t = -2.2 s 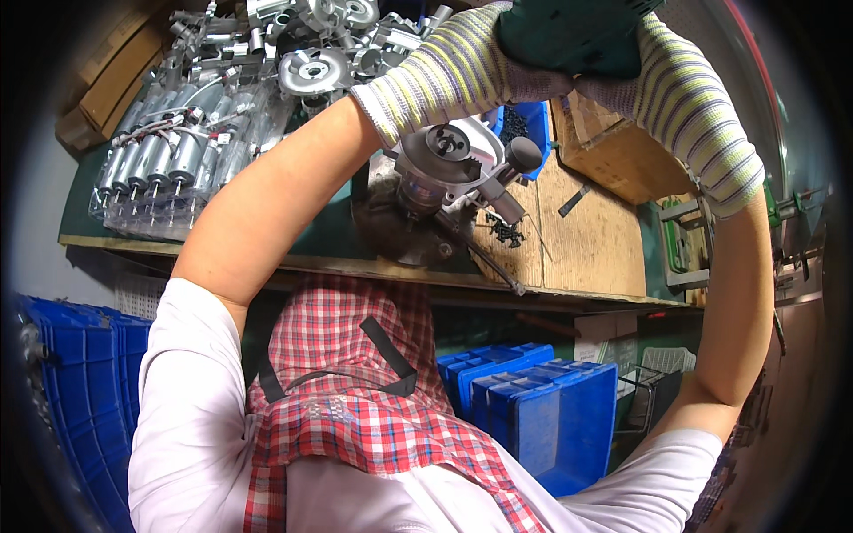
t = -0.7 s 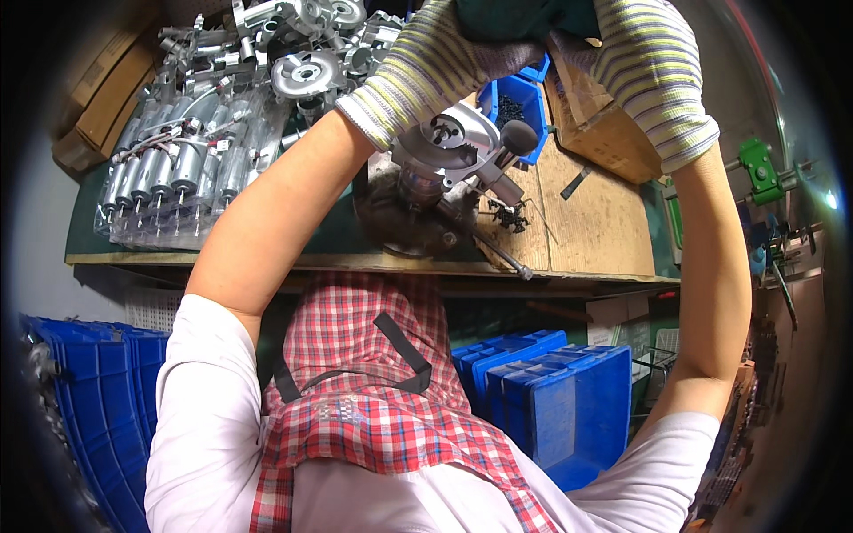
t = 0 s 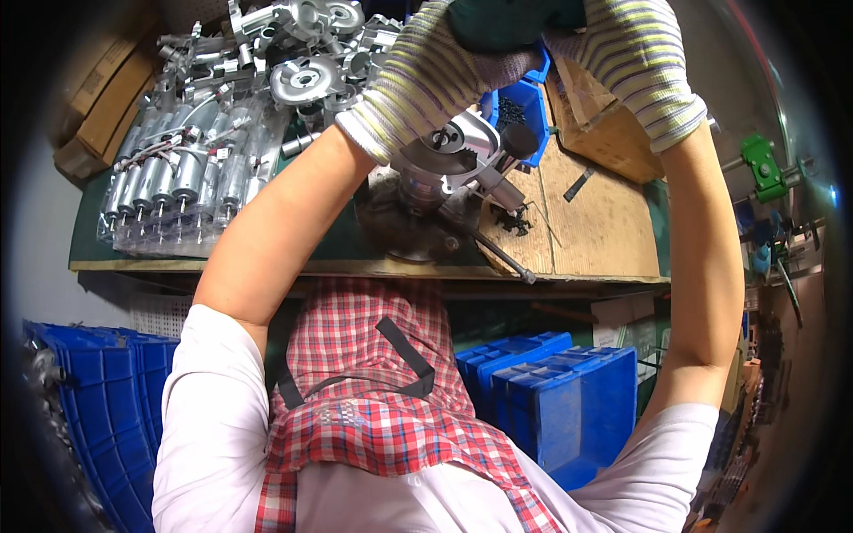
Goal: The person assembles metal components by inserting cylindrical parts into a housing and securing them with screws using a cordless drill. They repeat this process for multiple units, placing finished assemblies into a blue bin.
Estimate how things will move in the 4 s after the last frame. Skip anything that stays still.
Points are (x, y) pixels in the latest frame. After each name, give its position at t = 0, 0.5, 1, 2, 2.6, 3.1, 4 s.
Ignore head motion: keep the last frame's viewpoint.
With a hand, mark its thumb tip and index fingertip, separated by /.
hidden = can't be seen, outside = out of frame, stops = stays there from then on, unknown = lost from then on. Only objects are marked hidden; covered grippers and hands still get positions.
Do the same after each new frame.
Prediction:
teal cordless drill: (509, 23) (490, 16) (515, 26) (556, 47) (542, 47) (497, 22) (507, 43)
left hand: (528, 47)/(538, 20) (534, 39)/(522, 6) (602, 48)/outside (573, 91)/(579, 49) (586, 88)/(594, 51) (562, 50)/outside (553, 84)/outside
right hand: outside outside outside (613, 47)/(620, 21) (600, 38)/(613, 5) outside (565, 16)/outside

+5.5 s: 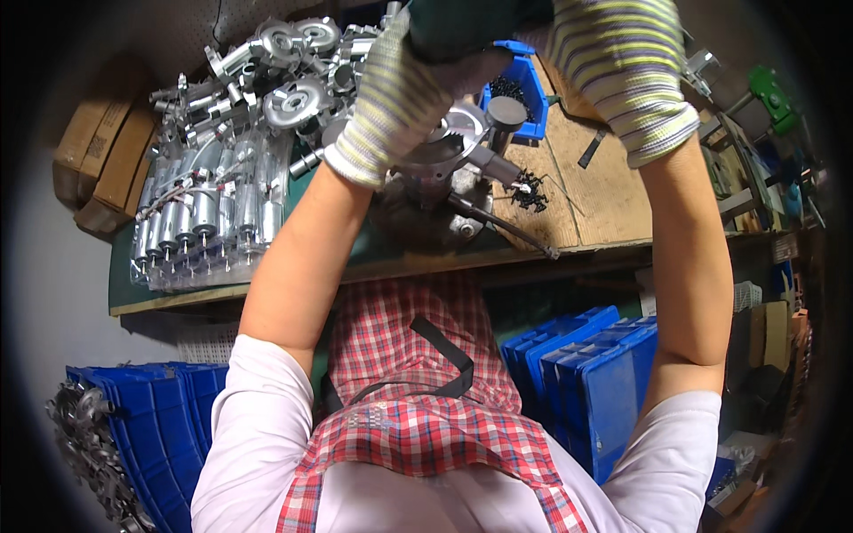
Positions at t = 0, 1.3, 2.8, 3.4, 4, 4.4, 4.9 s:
teal cordless drill: (473, 25) (626, 184) (638, 196) stops
silver housing and motor assembly: (443, 143) (443, 143) (428, 122) (621, 454) (608, 461) stops
steel fixture lever: (507, 228) (480, 234) hidden (393, 266) stops
left hand: (495, 66)/(479, 35) (553, 294)/(526, 286) (492, 184)/(472, 145) (332, 218)/(331, 185) (183, 174)/(154, 162) (230, 145)/(221, 135) (158, 107)/(129, 88)
right hand: outside (635, 200)/(647, 168) (522, 296)/(544, 254) (640, 414)/(652, 410) (710, 370)/(715, 363) (606, 257)/(606, 238) (555, 251)/(548, 231)

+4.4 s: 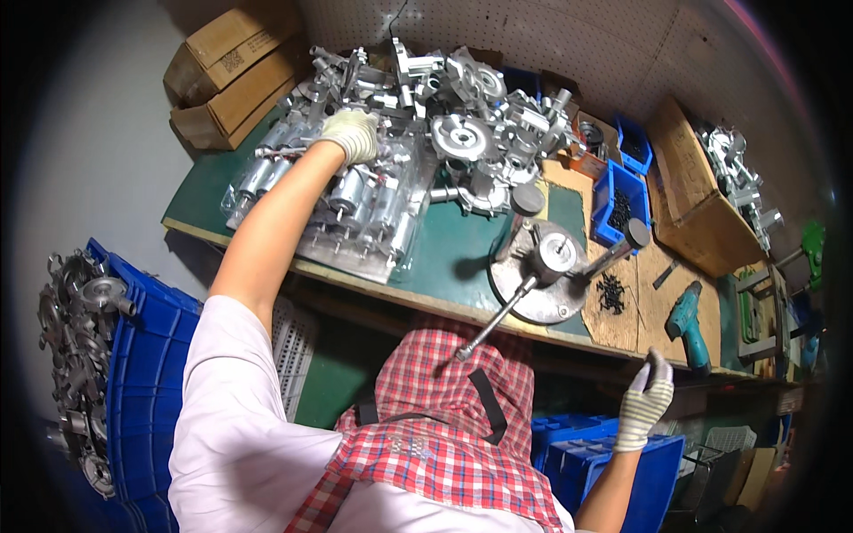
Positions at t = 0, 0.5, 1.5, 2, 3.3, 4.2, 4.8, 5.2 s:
silver cylindrical motor: hidden (334, 75) (577, 340) (606, 326) (541, 362) hidden hidden hidden
round silver metal housing: hidden hidden hidden (430, 110) (498, 347) (480, 384) (476, 385) (440, 344)
left hand: (377, 140)/(369, 125) (353, 65)/(331, 27) (427, 51)/(386, 35) (412, 128)/(421, 114) (499, 396)/(492, 359) (467, 380)/(473, 345) (458, 376)/(473, 353) (436, 326)/(462, 313)
right hand: (653, 368)/(658, 352) (628, 350)/(629, 333) (582, 347)/(594, 328) (595, 354)/(624, 321) (539, 368)/(567, 359) (480, 404)/(478, 380) (491, 384)/(478, 380) (572, 339)/(577, 330)

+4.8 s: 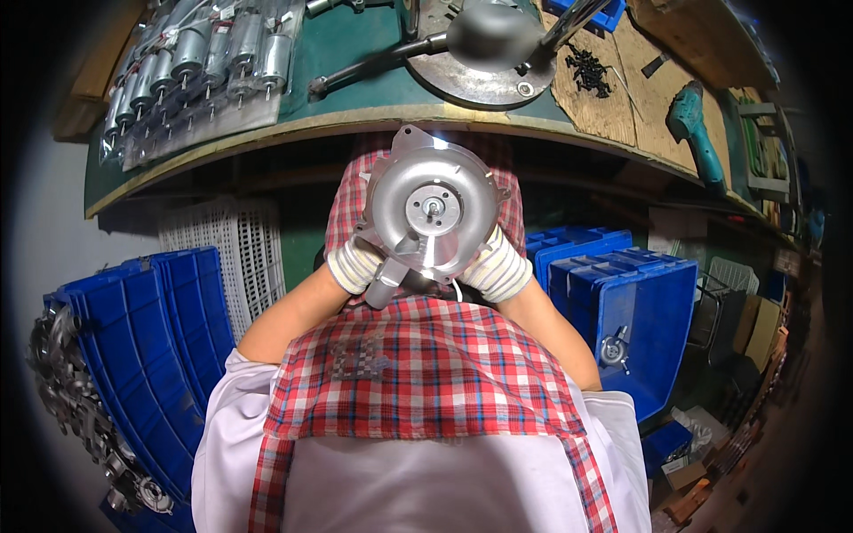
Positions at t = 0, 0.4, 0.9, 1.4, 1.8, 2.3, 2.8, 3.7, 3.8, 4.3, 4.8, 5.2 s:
round silver metal housing: (433, 208) (367, 168) (417, 152) (434, 170) (447, 184) (441, 171) (445, 169) (439, 166) (434, 170) (427, 173) (433, 156) (445, 171)
small black screw: hidden hidden hidden (455, 153) (471, 169) (454, 160) (456, 158) (445, 159) (444, 159) (439, 160) (444, 144) (461, 161)
small black screw: hidden hidden hidden hidden hidden hidden hidden hidden hidden (413, 169) (422, 157) (439, 169)
left hand: (404, 202)/(416, 167) (353, 147)/(387, 121) (393, 134)/(415, 105) (418, 164)/(428, 144) (433, 182)/(440, 156) (403, 168)/(422, 156) (394, 166)/(412, 151) (418, 169)/(433, 151) (413, 171)/(430, 156) (387, 172)/(403, 159) (391, 167)/(406, 152) (396, 163)/(418, 154)
right hand: (452, 203)/(435, 201) (549, 128)/(552, 117) (578, 81)/(587, 81) (463, 159)/(474, 143) (479, 185)/(481, 161) (581, 79)/(583, 69) (558, 75)/(564, 69) (451, 187)/(450, 157) (460, 186)/(455, 153) (573, 34)/(577, 33) (481, 168)/(491, 156) (475, 199)/(474, 178)

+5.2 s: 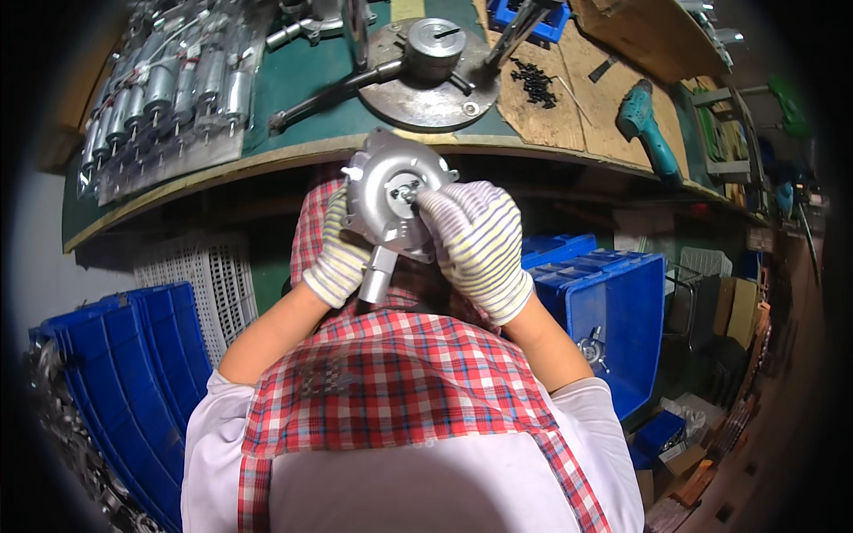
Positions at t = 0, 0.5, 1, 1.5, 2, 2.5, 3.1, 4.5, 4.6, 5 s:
teal cordless drill: (641, 121) (641, 121) (701, 186) (466, 261) (465, 263) (467, 266) (453, 269) (460, 269) (453, 272) (449, 272)
round silver metal housing: (400, 195) (299, 233) (311, 243) (320, 243) (327, 247) (327, 244) (328, 241) stops
small black screw: (414, 184) (306, 222) hidden hidden hidden hidden hidden hidden hidden hidden
small black screw: (395, 193) (289, 232) hidden hidden hidden hidden hidden hidden hidden hidden
small black screw: (413, 204) (304, 245) hidden hidden hidden hidden hidden hidden hidden hidden
left hand: (354, 191)/(373, 181) (318, 211)/(325, 192) (289, 233)/(299, 223) (306, 234)/(309, 225) (329, 258)/(311, 218) (326, 254)/(311, 221) (329, 259)/(314, 219) (294, 213)/(302, 209) stops
right hand: (426, 218)/(424, 199) (639, 141)/(659, 115) (670, 180)/(658, 171) (460, 316)/(444, 299) (467, 306)/(446, 291) (464, 321)/(442, 291) (459, 330)/(438, 287) (461, 314)/(436, 296) (462, 314)/(436, 299) (456, 319)/(441, 290)

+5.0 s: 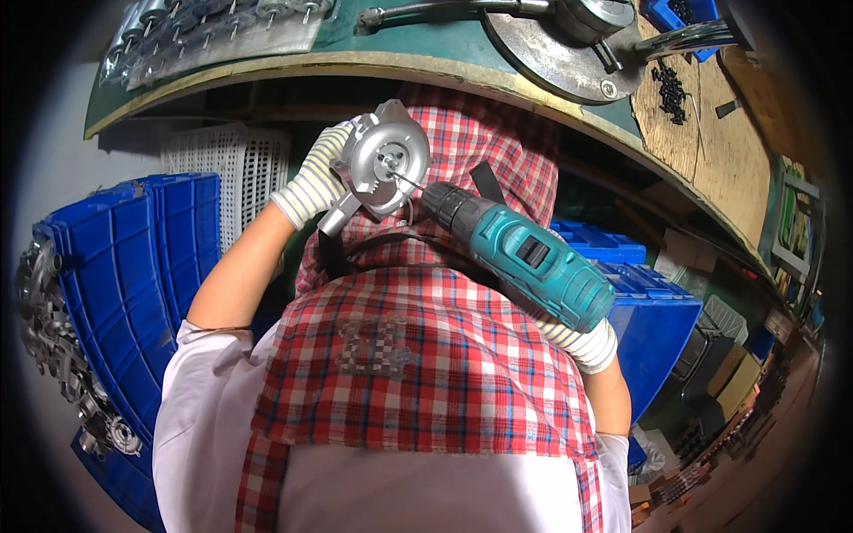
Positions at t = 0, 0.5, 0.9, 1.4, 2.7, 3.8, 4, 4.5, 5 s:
teal cordless drill: (522, 255) (528, 250) (523, 249) (757, 304) (746, 183) stops
steel fixture lever: (453, 9) (453, 9) (453, 9) hidden hidden hidden hidden (534, 83) (617, 118)
round silver metal housing: (386, 161) (389, 163) (391, 164) outside outside outside outside outside outside
left hand: (356, 127)/(369, 123) (370, 171)/(374, 135) (371, 180)/(370, 135) (506, 77)/outside outside (588, 5)/outside (597, 16)/outside (572, 4)/(602, 2) (556, 6)/(589, 1)
right hand: (509, 304)/(506, 269) (511, 290)/(505, 263) (510, 292)/(501, 265) (736, 313)/(741, 271) (339, 60)/(342, 47) (384, 82)/(378, 69) (397, 81)/(382, 61) (479, 129)/(454, 109) (672, 161)/(695, 139)

